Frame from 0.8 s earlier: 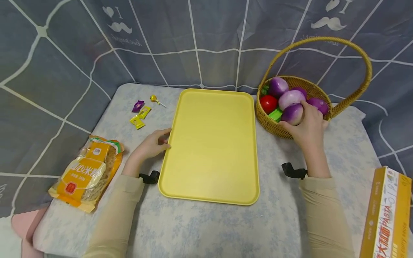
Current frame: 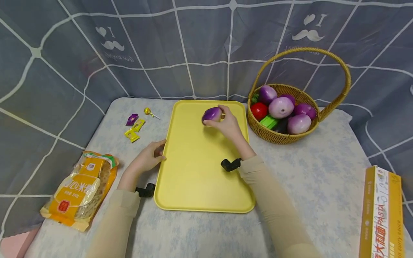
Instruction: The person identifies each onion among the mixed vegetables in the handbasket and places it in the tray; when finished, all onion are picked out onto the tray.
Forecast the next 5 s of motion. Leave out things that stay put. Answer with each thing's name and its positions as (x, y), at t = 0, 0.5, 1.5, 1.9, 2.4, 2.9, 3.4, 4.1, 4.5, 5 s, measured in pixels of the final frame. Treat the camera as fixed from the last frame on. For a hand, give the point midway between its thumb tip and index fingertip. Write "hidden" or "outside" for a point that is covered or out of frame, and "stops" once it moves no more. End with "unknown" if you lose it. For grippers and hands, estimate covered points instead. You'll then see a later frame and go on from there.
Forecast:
small purple and white onion: (212, 115) (195, 117) stops
light purple onion: (299, 124) (299, 124) (299, 124) (299, 124) (299, 124) (298, 122) (299, 122) (247, 108) (220, 114) (212, 118)
right hand: (210, 112) (193, 115) (207, 110) (265, 109) (302, 115) (297, 118) (298, 118) (248, 104) (219, 111) (212, 117)

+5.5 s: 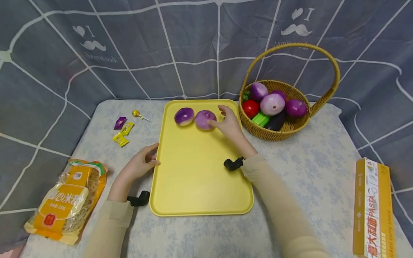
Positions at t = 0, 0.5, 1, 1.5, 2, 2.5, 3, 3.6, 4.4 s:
pale lavender onion: (272, 105) (272, 105) (272, 105) (272, 105) (271, 106) (265, 100) (229, 114) (221, 122) (221, 122)
right hand: (212, 112) (259, 100) (280, 100) (275, 100) (275, 102) (267, 97) (229, 111) (222, 118) (227, 115)

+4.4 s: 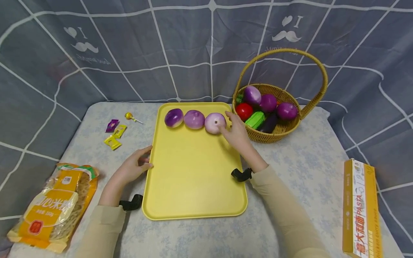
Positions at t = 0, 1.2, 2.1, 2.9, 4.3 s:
oval magenta onion: (287, 111) (286, 109) (283, 110) (281, 110) (171, 144)
right hand: (221, 118) (284, 103) (281, 110) (279, 108) (167, 145)

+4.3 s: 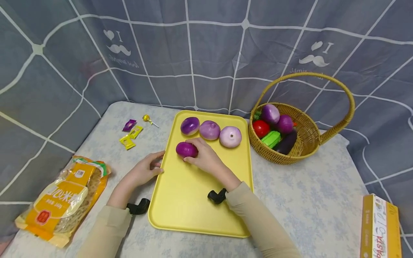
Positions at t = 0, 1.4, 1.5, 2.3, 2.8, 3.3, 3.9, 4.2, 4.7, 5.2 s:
large violet and white onion: (270, 114) (270, 114) (270, 114) (269, 113) (272, 113) (262, 119) (220, 148) (215, 154) (209, 154) (214, 151)
right hand: (183, 151) (262, 111) (268, 110) (268, 112) (270, 112) (262, 117) (222, 145) (217, 150) (216, 151) (241, 131)

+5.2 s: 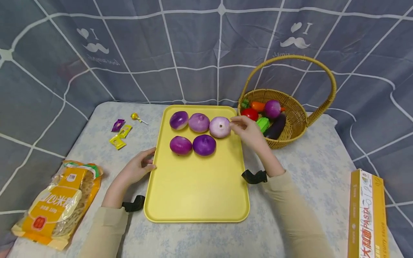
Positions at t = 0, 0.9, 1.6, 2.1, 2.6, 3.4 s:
round magenta onion: (272, 109) (273, 108) (272, 107) (269, 107) (233, 136) (224, 150)
right hand: (229, 122) (274, 104) (272, 106) (268, 105) (233, 134) (223, 149)

